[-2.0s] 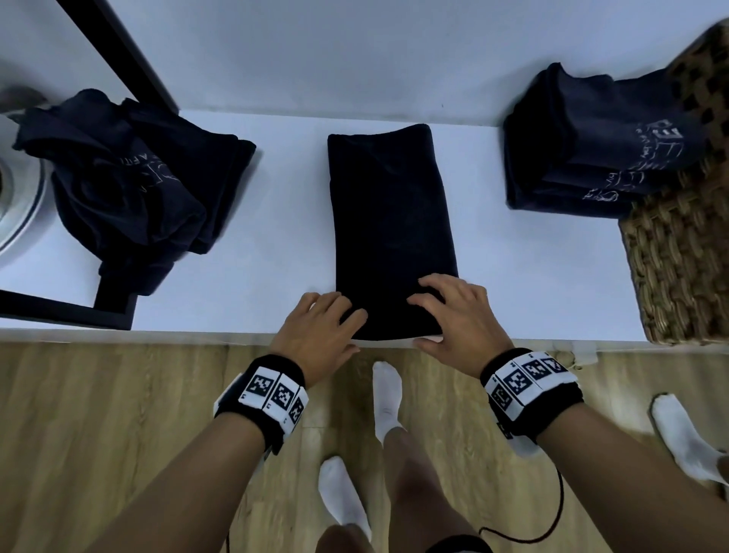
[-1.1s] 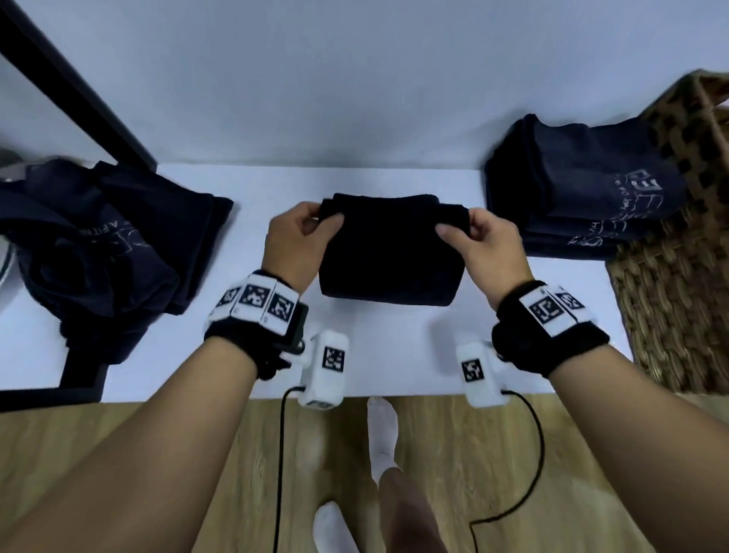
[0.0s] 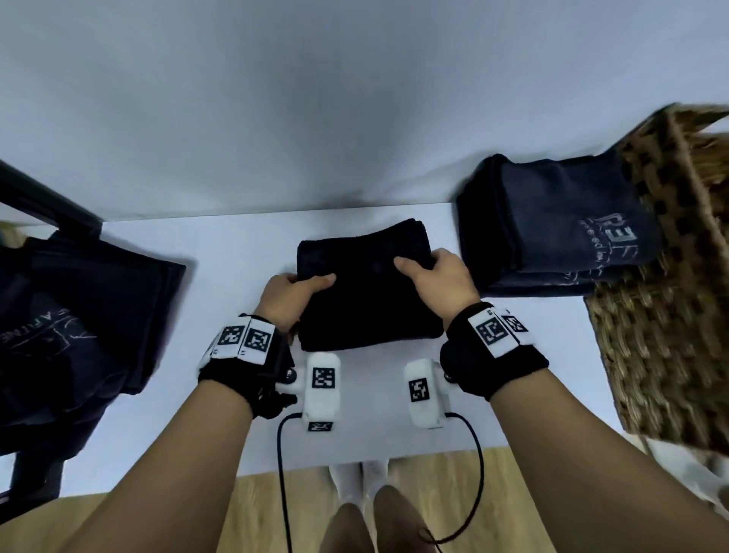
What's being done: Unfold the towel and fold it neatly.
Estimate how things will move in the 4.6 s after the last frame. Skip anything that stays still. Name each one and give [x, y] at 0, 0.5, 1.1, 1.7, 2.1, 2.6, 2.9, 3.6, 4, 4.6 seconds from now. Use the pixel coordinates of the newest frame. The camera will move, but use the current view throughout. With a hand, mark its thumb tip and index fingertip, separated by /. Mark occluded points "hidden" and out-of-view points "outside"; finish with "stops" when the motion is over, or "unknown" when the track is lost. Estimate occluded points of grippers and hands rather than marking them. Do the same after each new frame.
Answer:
dark navy towel: [367, 287] [538, 212] [506, 227] [565, 218] [519, 218] stops
dark navy towel with logo: [46, 353] [46, 353] [46, 353] [46, 353] [46, 353] [20, 330] outside hidden hidden hidden
left hand: [340, 275]/[329, 283] [561, 171]/[514, 136] [546, 178]/[499, 136] [469, 185]/[457, 150] [122, 302]/[105, 280] outside outside unknown
right hand: [395, 255]/[412, 262] [667, 136]/[706, 128] [634, 158]/[658, 126] [496, 177]/[490, 158] [158, 307]/[160, 291] [38, 391]/[39, 358] outside unknown

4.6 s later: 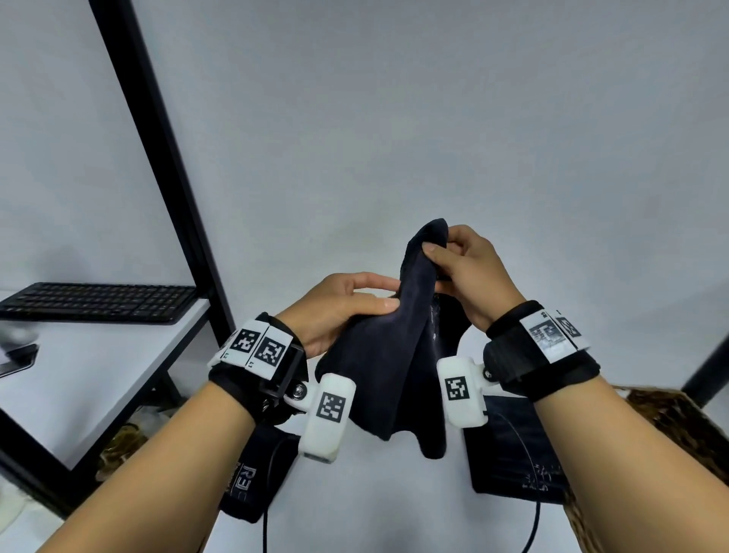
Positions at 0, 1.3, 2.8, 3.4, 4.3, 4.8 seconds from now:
dark navy towel with logo: [401, 348] [390, 371] [373, 320] [361, 299] [394, 275] [391, 295]
left hand: [394, 302]/[402, 293] [369, 269]/[364, 275] [339, 175]/[334, 200] [292, 136]/[286, 166] [258, 113]/[265, 116] [182, 182]/[190, 198]
right hand: [426, 244]/[429, 239] [378, 269]/[383, 265] [446, 287]/[455, 293] [501, 248]/[500, 247] [538, 96]/[530, 107] [626, 163]/[610, 187]

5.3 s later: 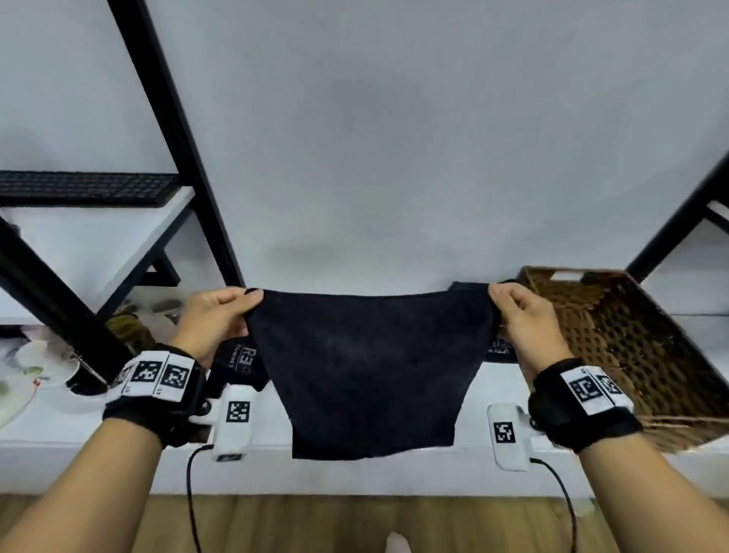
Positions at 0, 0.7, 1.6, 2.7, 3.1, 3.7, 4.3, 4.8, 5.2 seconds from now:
dark navy towel with logo: [371, 367] [371, 392] [364, 384] [321, 294] [335, 302] [358, 282] [364, 281] [366, 388] [368, 381]
left hand: [267, 297]/[268, 310] [316, 339]/[311, 348] [315, 329]/[314, 331] [162, 153]/[162, 152] [153, 134]/[149, 131] [244, 218]/[244, 210] [273, 284]/[277, 282] [284, 454]/[301, 435] [316, 374]/[318, 371]
right hand: [486, 291]/[478, 304] [432, 347]/[431, 355] [414, 355]/[414, 356] [484, 208]/[488, 206] [534, 169]/[542, 175] [477, 207]/[471, 199] [449, 265]/[447, 264] [440, 444]/[439, 437] [422, 385]/[423, 388]

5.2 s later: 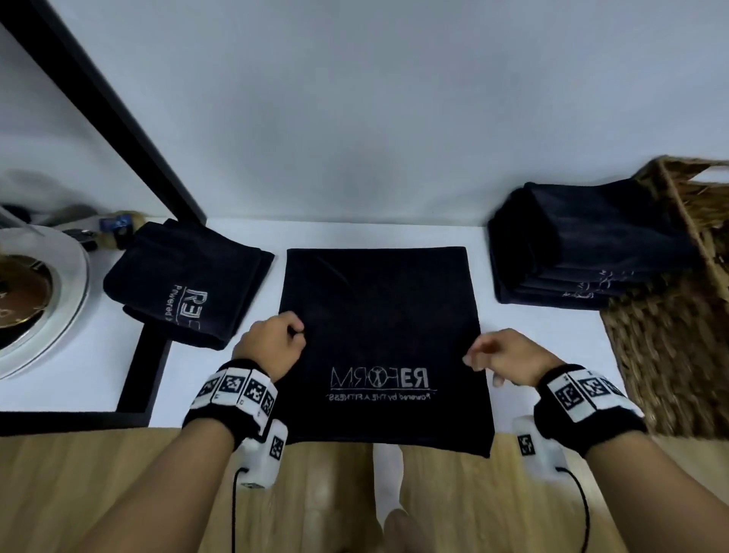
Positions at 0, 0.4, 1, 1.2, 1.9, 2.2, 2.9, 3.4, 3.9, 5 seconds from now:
dark navy towel with logo: [382, 342] [378, 347] [375, 346] [369, 311] [363, 314] [364, 315] [360, 325] [383, 320] [381, 336] [382, 307]
left hand: [302, 333]/[305, 327] [338, 275]/[325, 260] [298, 255]/[297, 248] [284, 213]/[288, 207] [265, 348]/[271, 342] [269, 360]/[272, 352] [298, 347]/[284, 344] [335, 291]/[341, 267] [361, 371]/[362, 355] [350, 260]/[346, 280]
right hand: [465, 355]/[466, 359] [443, 257]/[439, 258] [461, 248]/[451, 245] [467, 212]/[454, 206] [465, 344]/[456, 336] [460, 356]/[453, 347] [442, 312]/[434, 301] [441, 322]/[451, 310] [437, 359]/[446, 355] [428, 265]/[433, 268]

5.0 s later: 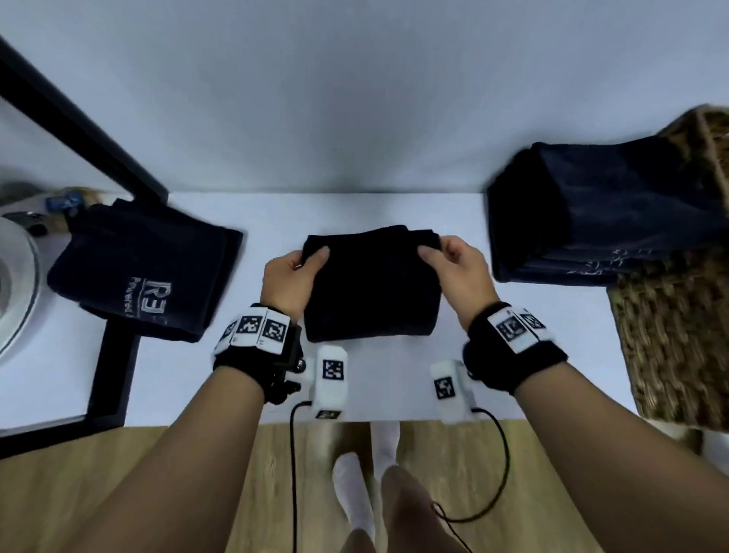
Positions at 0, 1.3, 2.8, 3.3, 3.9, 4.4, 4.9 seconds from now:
dark navy towel with logo: [371, 283] [535, 189] [579, 211] stops
dark navy towel with logo: [142, 269] [142, 269] [142, 269] [137, 257] [97, 126] outside outside
left hand: [327, 245]/[324, 266] [524, 119]/[488, 141] [224, 233]/[211, 218] [193, 302]/[170, 284] outside unknown
right hand: [417, 247]/[422, 251] [651, 115]/[682, 113] [246, 249]/[238, 236] [193, 275]/[214, 249] [78, 125]/[127, 75] outside unknown

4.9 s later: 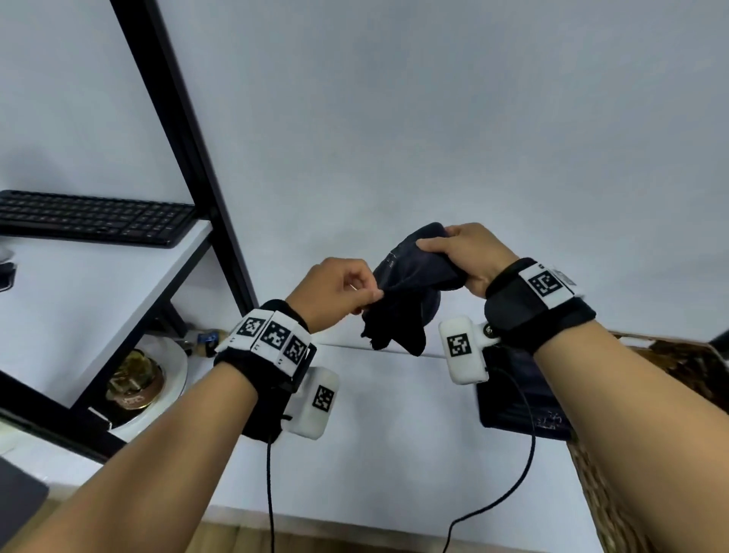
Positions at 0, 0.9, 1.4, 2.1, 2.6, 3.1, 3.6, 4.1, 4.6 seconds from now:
dark navy towel with logo: [408, 285] [402, 316] [390, 325] [395, 305] [415, 303] [412, 317] [419, 321] [408, 325] [397, 331]
left hand: [379, 295]/[371, 298] [415, 222]/[419, 228] [412, 239]/[390, 241] [427, 186]/[406, 214] [411, 184]/[417, 217] [423, 218]/[426, 228] [425, 226]/[423, 229] [413, 218]/[417, 222] [407, 217]/[399, 207]
right hand: [417, 245]/[420, 245] [410, 243]/[415, 217] [430, 222]/[419, 222] [437, 218]/[439, 213] [437, 199]/[433, 197] [444, 202]/[439, 202] [431, 211]/[430, 210] [414, 234]/[431, 219] [419, 230]/[418, 223]

